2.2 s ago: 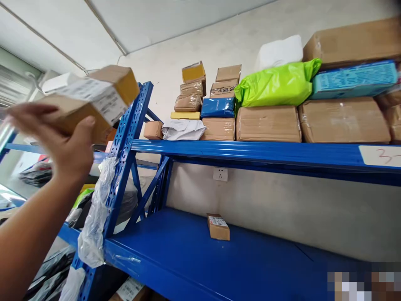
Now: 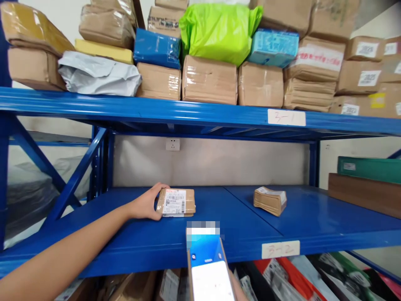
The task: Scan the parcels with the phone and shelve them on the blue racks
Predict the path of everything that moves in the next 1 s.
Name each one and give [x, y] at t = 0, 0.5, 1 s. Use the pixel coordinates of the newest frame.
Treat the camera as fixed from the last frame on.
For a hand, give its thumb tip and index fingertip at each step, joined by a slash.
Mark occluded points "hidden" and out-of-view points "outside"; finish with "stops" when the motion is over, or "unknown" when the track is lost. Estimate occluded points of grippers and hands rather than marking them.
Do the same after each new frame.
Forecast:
left hand: [159, 216]/[170, 192] [169, 218]/[172, 191] [169, 220]/[172, 191]

